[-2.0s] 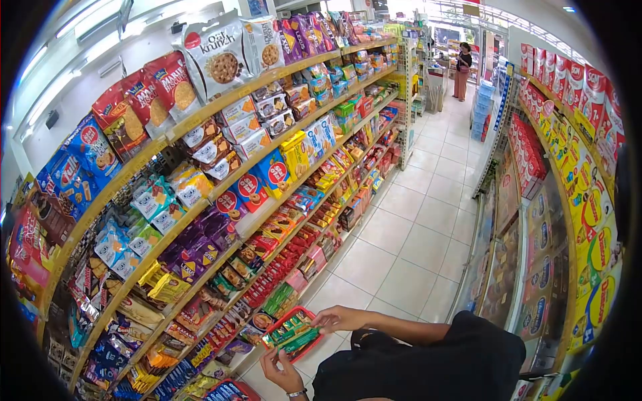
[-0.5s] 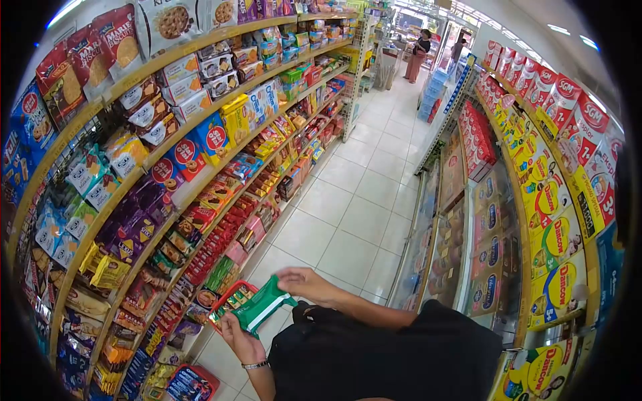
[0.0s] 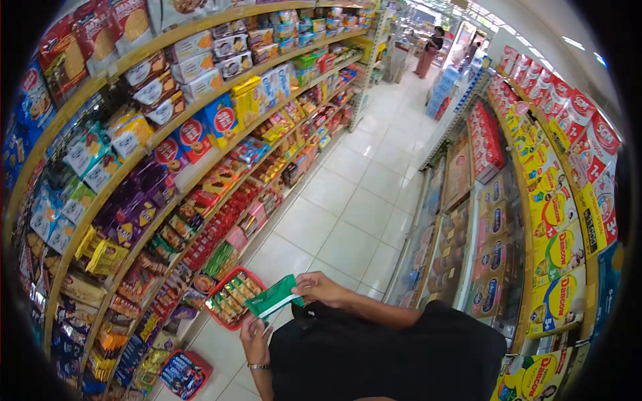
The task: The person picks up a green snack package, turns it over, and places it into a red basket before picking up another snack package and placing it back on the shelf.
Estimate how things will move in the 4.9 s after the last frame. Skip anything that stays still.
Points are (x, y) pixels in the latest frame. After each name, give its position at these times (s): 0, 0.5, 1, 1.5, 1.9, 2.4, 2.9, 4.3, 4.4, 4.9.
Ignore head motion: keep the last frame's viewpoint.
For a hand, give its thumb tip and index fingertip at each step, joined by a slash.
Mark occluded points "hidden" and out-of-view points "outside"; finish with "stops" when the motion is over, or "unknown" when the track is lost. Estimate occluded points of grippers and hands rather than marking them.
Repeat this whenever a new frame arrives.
green snack package: (274, 299) (265, 305) (261, 319) (254, 318) (277, 282) (324, 214) (310, 242) outside outside outside
left hand: (259, 322)/(256, 318) (249, 329)/(247, 328) (246, 339)/(241, 335) (240, 335)/(240, 337) (257, 304)/(258, 309) (316, 230)/(316, 233) (311, 263)/(307, 267) outside outside outside
right hand: (294, 290)/(293, 290) (284, 288)/(283, 287) (277, 300)/(272, 299) (273, 300)/(274, 299) (292, 261)/(294, 261) (323, 199)/(323, 200) (305, 227)/(301, 229) (239, 390)/(235, 386) (236, 394)/(232, 391) outside

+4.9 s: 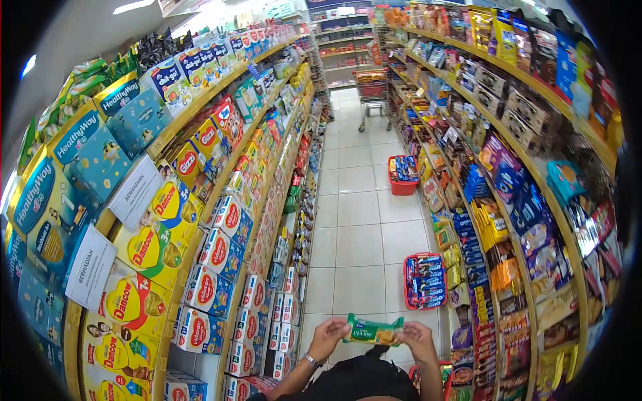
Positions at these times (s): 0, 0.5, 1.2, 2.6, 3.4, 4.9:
green snack package: (373, 332) (381, 258) (355, 165) (345, 89) (332, 72) (346, 54)
left hand: (349, 328)/(348, 324) (360, 253)/(360, 252) (343, 161)/(340, 164) (339, 87)/(338, 90) (329, 74)/(328, 77) (344, 54)/(346, 55)
right hand: (400, 335)/(403, 327) (403, 258)/(405, 254) (370, 163)/(370, 164) (352, 87)/(352, 88) (336, 68)/(336, 69) (348, 52)/(350, 53)

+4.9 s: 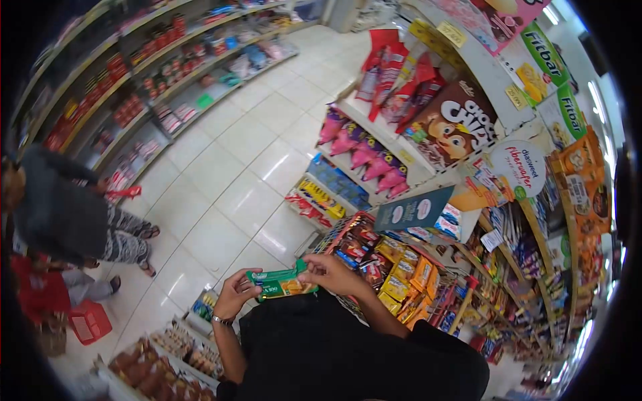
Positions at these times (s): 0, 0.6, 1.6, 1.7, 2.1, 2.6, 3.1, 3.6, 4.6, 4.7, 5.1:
green snack package: (281, 284) (331, 217) (316, 178) (317, 177) (333, 222) (372, 349) (385, 385) (428, 390) (468, 395) (471, 395) (486, 388)
left hand: (261, 289)/(259, 273) (313, 210)/(317, 205) (307, 157)/(319, 162) (307, 156)/(318, 161) (330, 196)/(341, 201) (375, 339)/(372, 335) (391, 383)/(388, 378) (433, 385)/(428, 382) (468, 395)/(466, 391) (473, 393)/(471, 390) (490, 386)/(487, 384)
right hand: (301, 279)/(301, 268) (350, 222)/(351, 216) (328, 196)/(335, 191) (327, 195)/(334, 192) (340, 246)/(348, 246) (381, 361)/(386, 359) (388, 393)/(392, 392) (428, 400)/(428, 398) (470, 400)/(471, 397) (472, 400)/(473, 397) (484, 394)/(484, 393)

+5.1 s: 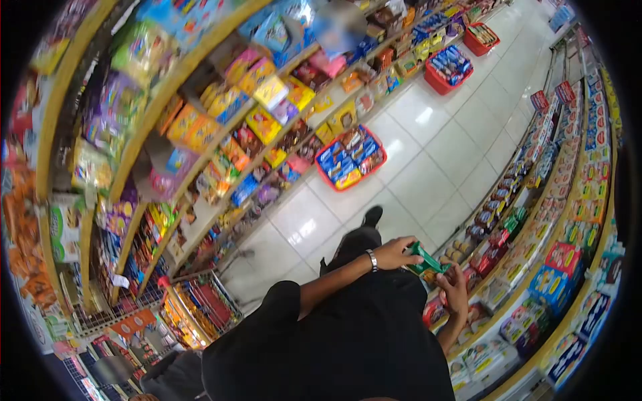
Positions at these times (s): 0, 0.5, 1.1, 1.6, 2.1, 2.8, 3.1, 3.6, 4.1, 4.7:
green snack package: (426, 264) (503, 156) (530, 52) (546, 33) (545, 22) outside outside (517, 8) outside hidden
left hand: (420, 262)/(419, 251) (503, 139)/(495, 137) (530, 41)/(524, 39) (542, 23)/(540, 22) (544, 14)/(541, 14) outside outside (516, 6)/(513, 7) (500, 14)/(495, 16) (505, 37)/(498, 37)
right hand: (439, 275)/(443, 264) (513, 158)/(511, 155) (537, 51)/(536, 53) (554, 32)/(555, 36) (549, 21)/(549, 23) (538, 1)/(537, 1) outside (523, 6)/(520, 8) outside outside

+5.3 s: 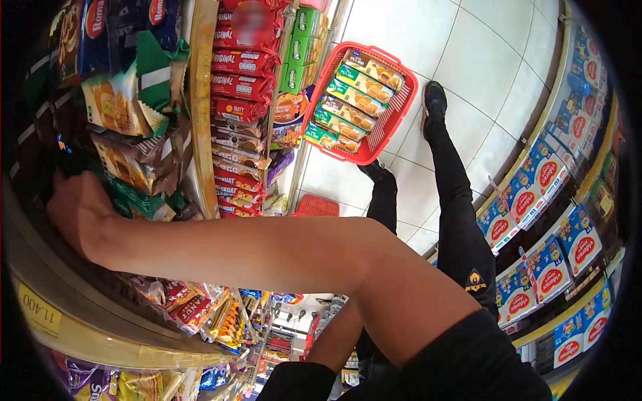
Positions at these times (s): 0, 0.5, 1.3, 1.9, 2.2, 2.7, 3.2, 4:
green snack package: hidden (55, 202) (83, 201) (83, 201) (83, 201) (83, 201) hidden hidden
green snack package: (339, 125) (339, 125) (339, 125) (339, 125) (332, 121) (392, 157) (496, 254) hidden
left hand: (382, 253)/(362, 247) (389, 240)/(370, 236) (396, 246)/(372, 241) (408, 248)/(385, 246) (408, 249)/(386, 248) (394, 241)/(375, 238) (501, 255)/(490, 226) unknown
right hand: (71, 213)/(70, 206) (67, 228)/(76, 204) (381, 169)/(377, 163) (341, 137)/(350, 138) (332, 134)/(335, 136) (393, 162)/(397, 163) (529, 286)/(526, 270) unknown

